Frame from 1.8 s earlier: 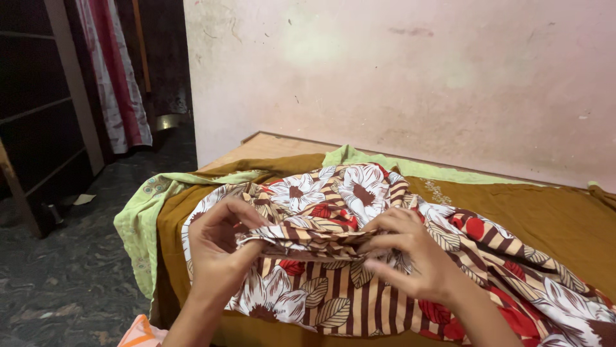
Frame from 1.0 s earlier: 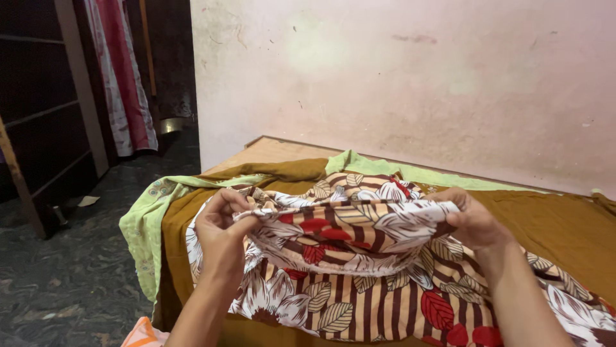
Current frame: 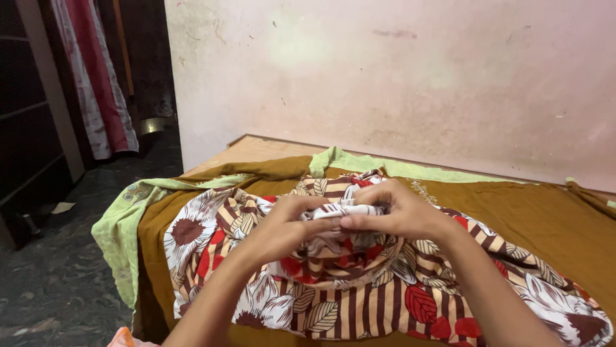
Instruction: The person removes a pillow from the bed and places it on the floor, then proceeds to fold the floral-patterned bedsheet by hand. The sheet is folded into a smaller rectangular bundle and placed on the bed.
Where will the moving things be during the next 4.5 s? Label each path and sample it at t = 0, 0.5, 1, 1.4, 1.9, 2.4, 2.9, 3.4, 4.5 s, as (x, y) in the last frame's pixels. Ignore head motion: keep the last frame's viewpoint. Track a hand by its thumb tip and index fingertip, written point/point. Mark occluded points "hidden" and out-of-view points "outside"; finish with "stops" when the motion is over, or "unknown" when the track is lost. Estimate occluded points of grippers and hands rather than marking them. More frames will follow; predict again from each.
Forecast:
floral striped bedsheet: (346, 265) (340, 256) (344, 265) (343, 263) (352, 256) (365, 266) (359, 266) (357, 266) (343, 225)
left hand: (333, 224)/(342, 216) (241, 158)/(247, 156) (241, 210)/(251, 202) (248, 245)/(251, 226) (242, 249)/(251, 234) (251, 257)/(254, 237) (254, 255)/(264, 239) (266, 232)/(277, 216) (209, 94)/(209, 83)
right hand: (347, 227)/(363, 231) (381, 214)/(389, 202) (433, 238)/(429, 214) (383, 192)/(393, 173) (476, 156)/(478, 151) (502, 216)/(505, 202) (421, 207)/(404, 197) (422, 203)/(419, 186) (515, 178)/(512, 168)

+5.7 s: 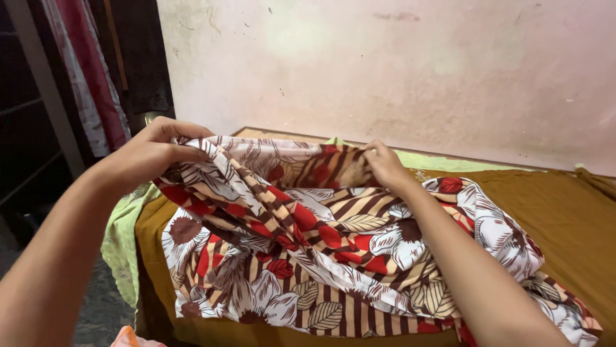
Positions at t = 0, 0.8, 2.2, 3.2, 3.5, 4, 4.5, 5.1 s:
floral striped bedsheet: (346, 246) (341, 252) (331, 233) (345, 252) (350, 254) (362, 246) (370, 241) (368, 244)
left hand: (206, 158)/(223, 149) (188, 138)/(194, 132) (192, 149)/(199, 142) (354, 213)/(351, 189) (333, 190)/(342, 179) (291, 160)/(303, 147) (266, 161)/(275, 149) (286, 165)/(293, 156)
right hand: (364, 152)/(363, 151) (385, 230)/(363, 236) (420, 184)/(419, 191) (336, 189)/(339, 189) (367, 195)/(375, 188) (496, 167)/(485, 158) (521, 149)/(507, 145) (539, 154)/(519, 151)

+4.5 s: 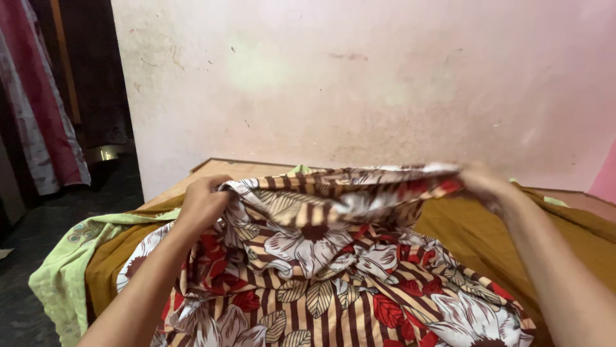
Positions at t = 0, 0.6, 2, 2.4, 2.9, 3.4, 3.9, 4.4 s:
floral striped bedsheet: (332, 265) (329, 269) (333, 268) (334, 275) (331, 256) (329, 280) (326, 245) (327, 199)
left hand: (228, 193)/(237, 180) (248, 196)/(255, 186) (273, 272)/(268, 201) (246, 228)/(247, 211) (251, 203)/(254, 183) (234, 212)/(231, 210) (250, 213)/(254, 201) (238, 102)/(242, 93)
right hand: (456, 173)/(445, 169) (468, 177)/(453, 174) (416, 145)/(400, 134) (419, 180)/(409, 169) (429, 155)/(422, 149) (400, 243)/(402, 233) (397, 171)/(387, 172) (422, 105)/(425, 97)

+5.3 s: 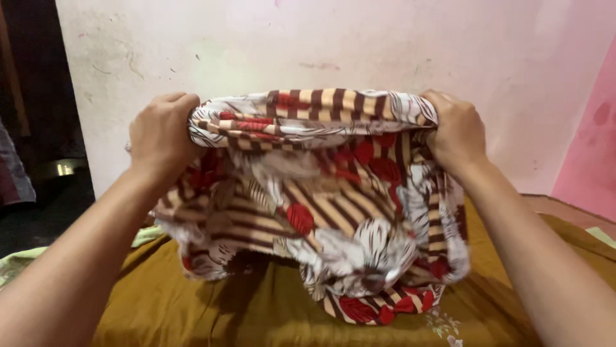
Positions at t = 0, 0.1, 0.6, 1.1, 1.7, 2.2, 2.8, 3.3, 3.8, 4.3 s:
floral striped bedsheet: (313, 198) (322, 209) (312, 256) (302, 252) (307, 266) (294, 252) (306, 263) (316, 248) (299, 278) (299, 274)
left hand: (210, 142)/(207, 123) (203, 152)/(212, 134) (195, 240)/(200, 188) (231, 171)/(242, 170) (327, 176)/(318, 141) (279, 140)/(283, 146) (306, 166)/(303, 152) (231, 212)/(236, 210) (279, 193)/(278, 185) (233, 233)/(236, 227)
right hand: (431, 142)/(417, 134) (425, 149)/(405, 139) (392, 174)/(372, 164) (385, 180)/(379, 171) (315, 160)/(319, 134) (317, 189)/(313, 166) (311, 178)/(316, 160) (440, 128)/(441, 124) (288, 211)/(284, 185) (359, 190)/(343, 184)

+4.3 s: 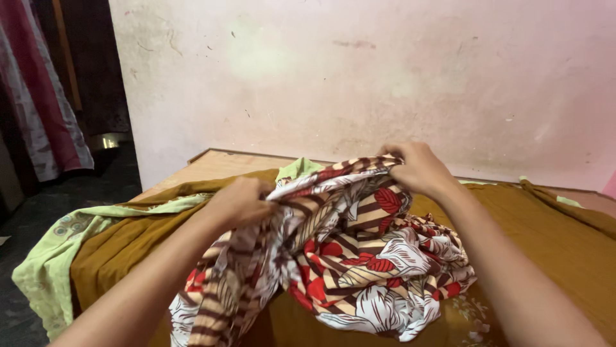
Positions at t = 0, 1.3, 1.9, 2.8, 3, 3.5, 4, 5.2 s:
floral striped bedsheet: (332, 251) (335, 259) (342, 262) (346, 255) (343, 258) (343, 252) (369, 240) (375, 214)
left hand: (270, 207)/(272, 202) (281, 197)/(288, 171) (304, 222)/(290, 205) (304, 220)/(304, 212) (301, 221)/(303, 208) (321, 196)/(317, 190) (308, 224)/(322, 200) (291, 159)/(291, 157)
right hand: (396, 172)/(379, 165) (342, 231)/(353, 155) (313, 223)/(318, 212) (340, 206)/(331, 197) (324, 223)/(324, 200) (375, 202)/(373, 185) (476, 169)/(468, 168) (506, 139)/(490, 142)

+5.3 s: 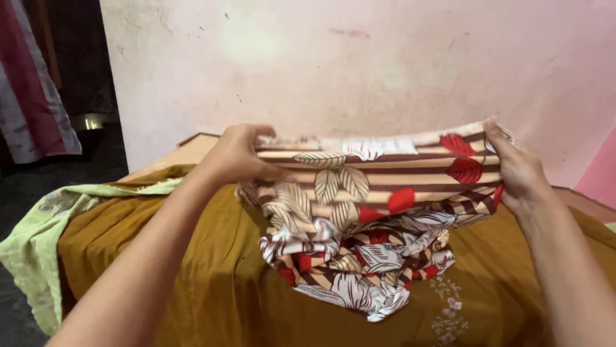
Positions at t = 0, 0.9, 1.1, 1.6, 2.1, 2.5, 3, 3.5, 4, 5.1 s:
floral striped bedsheet: (366, 212) (360, 209) (369, 188) (377, 227) (358, 250) (346, 249) (354, 175) (360, 147) (326, 238) (319, 238)
left hand: (279, 162)/(276, 146) (256, 185)/(257, 160) (228, 149)/(235, 141) (257, 217)/(263, 188) (258, 217)/(260, 216) (275, 223)/(276, 228) (265, 135)/(270, 115) (218, 105)/(217, 91) (181, 235)/(191, 226) (267, 197)/(252, 190)
right hand: (485, 129)/(473, 135) (557, 150)/(548, 134) (600, 116)/(590, 111) (563, 146)/(536, 162) (485, 294)/(475, 255) (413, 244)/(413, 237) (456, 177)/(448, 152) (556, 135)/(554, 128) (493, 233)/(482, 222) (392, 200)/(395, 196)

